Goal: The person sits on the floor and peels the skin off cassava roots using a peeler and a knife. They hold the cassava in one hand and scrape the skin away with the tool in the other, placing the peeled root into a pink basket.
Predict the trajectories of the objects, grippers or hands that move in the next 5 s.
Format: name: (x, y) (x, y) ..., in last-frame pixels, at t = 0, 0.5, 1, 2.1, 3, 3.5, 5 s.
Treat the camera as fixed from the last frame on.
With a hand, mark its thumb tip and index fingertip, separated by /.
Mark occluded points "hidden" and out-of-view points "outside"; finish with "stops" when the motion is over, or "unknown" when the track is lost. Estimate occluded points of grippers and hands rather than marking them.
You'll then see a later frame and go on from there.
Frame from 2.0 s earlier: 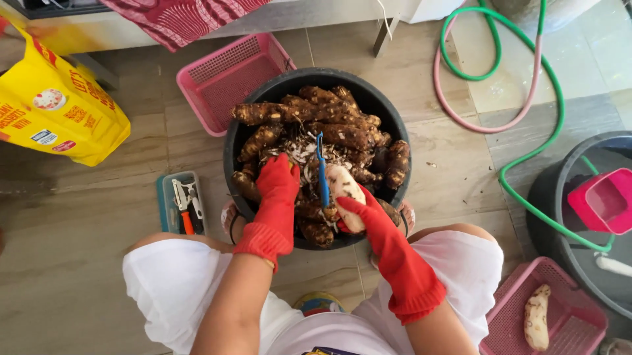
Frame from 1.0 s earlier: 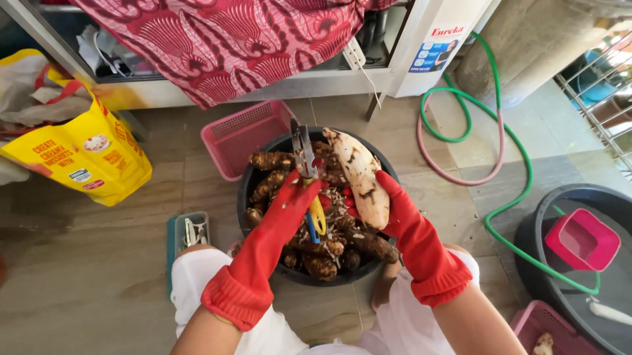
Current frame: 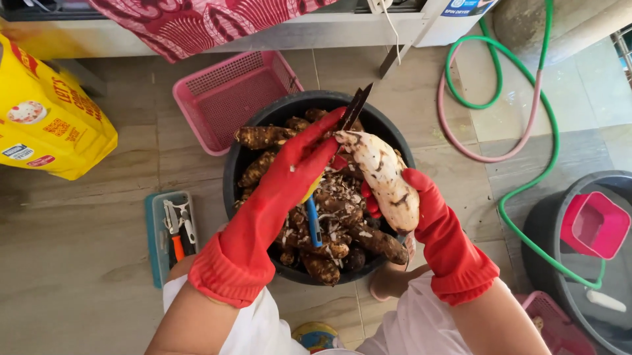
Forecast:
partly peeled cassava root: (384, 179) (387, 185) (390, 188) (397, 161) (388, 165) stops
yellow-handled peeler knife: (338, 133) (345, 136) (354, 141) (293, 153) (379, 180) (377, 177) (375, 170)
left hand: (337, 140)/(345, 110) (366, 169)/(351, 99) (373, 158)/(357, 101) (331, 152)/(325, 119) (404, 206)/(400, 141) (394, 199)/(397, 142) (371, 171)/(380, 146)
right hand: (412, 171)/(367, 176) (408, 188)/(373, 159) (402, 190)/(373, 159) (422, 148)/(385, 149) (403, 153)/(377, 157) (438, 163)/(413, 168) (411, 155)/(384, 156)

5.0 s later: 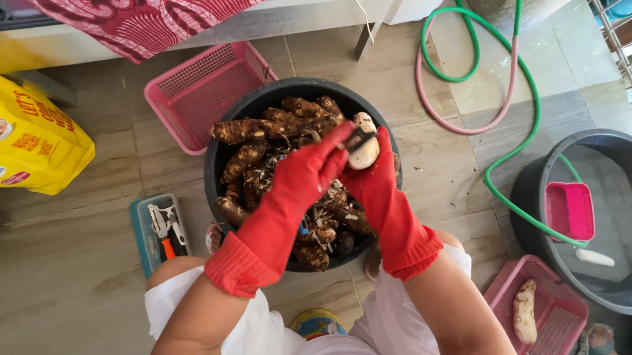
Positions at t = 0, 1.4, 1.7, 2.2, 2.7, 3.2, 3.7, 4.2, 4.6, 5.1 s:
partly peeled cassava root: (362, 143) (355, 135) (354, 139) (340, 145) (338, 152) (334, 164) (336, 167) (329, 180) stops
yellow-handled peeler knife: (344, 148) (338, 152) (324, 142) (304, 141) (315, 144) (313, 141) (309, 144) (298, 144) (300, 141) (305, 144)
left hand: (339, 150)/(347, 123) (343, 163)/(344, 124) (333, 152)/(329, 116) (311, 145)/(315, 118) (317, 155)/(314, 124) (324, 151)/(303, 111) (320, 155)/(311, 117) (309, 161)/(307, 127) (313, 160)/(308, 129) (313, 159)/(313, 127)
right hand: (383, 130)/(357, 135) (368, 128)/(348, 131) (369, 124)/(346, 138) (357, 139)/(329, 143) (333, 155)/(339, 132) (323, 173)/(325, 149) (329, 175)/(330, 150) (320, 189)/(323, 154) (318, 195)/(322, 159) (321, 191)/(322, 162)

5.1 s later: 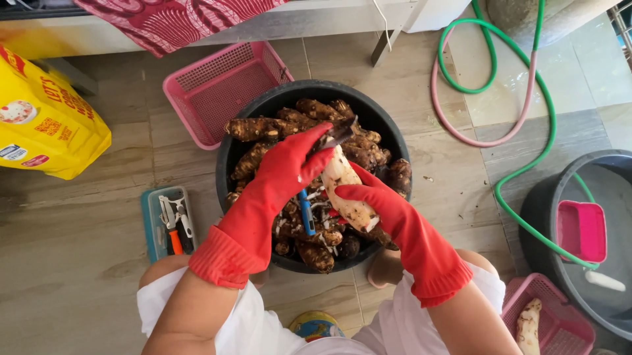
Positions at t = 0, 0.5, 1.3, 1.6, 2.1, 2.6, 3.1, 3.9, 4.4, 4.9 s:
partly peeled cassava root: (345, 181) (353, 192) (359, 173) (361, 173) (363, 170) (361, 170) (367, 170) (354, 198) (351, 181) (369, 168)
yellow-handled peeler knife: (324, 141) (322, 147) (334, 164) (337, 172) (340, 167) (336, 158) (344, 161) (321, 147) (294, 186) (345, 190)
left hand: (331, 156)/(333, 124) (335, 159)/(336, 126) (348, 174)/(345, 127) (340, 189)/(339, 138) (343, 183)/(340, 133) (343, 163)/(346, 127) (348, 173)/(342, 130) (331, 165)/(335, 128) (315, 133)/(325, 154) (350, 203)/(349, 145)
right hand: (337, 188)/(338, 160) (354, 190)/(332, 171) (366, 178)/(347, 159) (351, 187)/(350, 147) (349, 185)/(350, 151) (357, 180)/(353, 151) (366, 180)/(355, 155) (370, 218)/(334, 184) (367, 174)/(337, 178) (385, 147)/(355, 151)

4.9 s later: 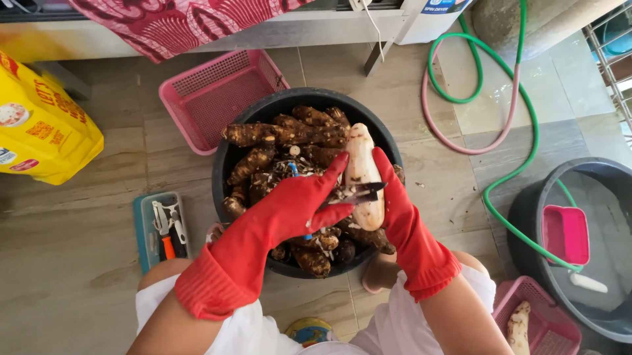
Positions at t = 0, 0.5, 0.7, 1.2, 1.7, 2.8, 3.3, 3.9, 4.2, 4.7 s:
partly peeled cassava root: (363, 176) (367, 173) (354, 188) (352, 186) (358, 180) (367, 170) (366, 175) (361, 176) (371, 174) (353, 182)
yellow-handled peeler knife: (341, 196) (350, 174) (340, 150) (326, 147) (329, 165) (347, 178) (353, 166) (327, 147) (342, 163) (329, 129)
left hand: (346, 209)/(344, 153) (358, 182)/(348, 143) (345, 163)/(346, 136) (331, 156)/(330, 137) (334, 178)/(332, 148) (353, 191)/(349, 143) (355, 180)/(361, 141) (348, 154)/(353, 130) (345, 176)/(337, 129) (333, 142)/(333, 111)
right hand: (378, 155)/(350, 159) (379, 158)/(359, 157) (375, 164)/(345, 167) (361, 160)/(333, 172) (379, 146)/(340, 156) (384, 148)/(351, 149) (379, 149)/(358, 146) (380, 146)/(349, 153) (396, 147)/(351, 159) (374, 156)/(339, 164)

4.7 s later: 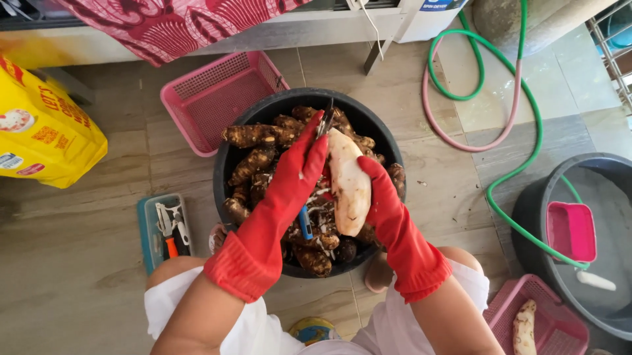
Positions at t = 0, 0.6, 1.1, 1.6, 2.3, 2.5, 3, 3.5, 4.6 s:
partly peeled cassava root: (350, 181) (358, 176) (365, 171) (369, 167) (362, 167) (363, 169) (369, 168) (385, 154) (378, 153)
yellow-handled peeler knife: (322, 130) (337, 161) (336, 165) (353, 189) (351, 188) (347, 174) (356, 179) (358, 204) (336, 217)
left hand: (325, 142)/(325, 112) (339, 174)/(343, 135) (345, 191)/(348, 147) (357, 201)/(363, 157) (353, 197)/(351, 152) (348, 182)/(352, 144) (357, 194)/(363, 152) (359, 217)/(366, 171) (342, 170)/(358, 182)
right hand: (369, 155)/(335, 165) (372, 145)/(340, 155) (377, 145)/(345, 156) (384, 146)/(351, 151) (374, 148)/(348, 153) (372, 150)/(346, 151) (396, 182)/(371, 196) (414, 137)/(376, 135) (410, 136)/(376, 129)

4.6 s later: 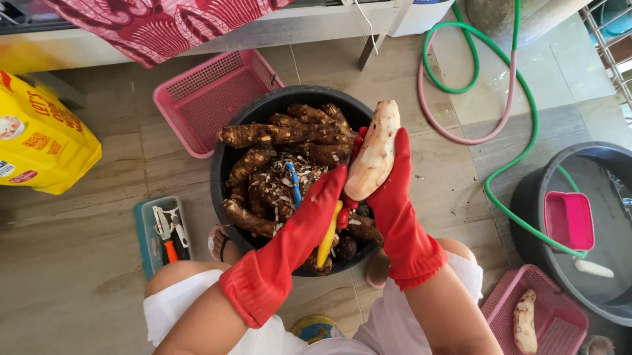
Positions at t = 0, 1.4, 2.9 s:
partly peeled cassava root: (375, 150) (365, 149) (339, 196)
yellow-handled peeler knife: (334, 215) (356, 197) (307, 157)
left hand: (339, 168)/(356, 180) (369, 211)/(352, 166) (320, 163)/(306, 138)
right hand: (407, 131)/(373, 125) (377, 134)/(348, 141) (336, 165)/(319, 182)

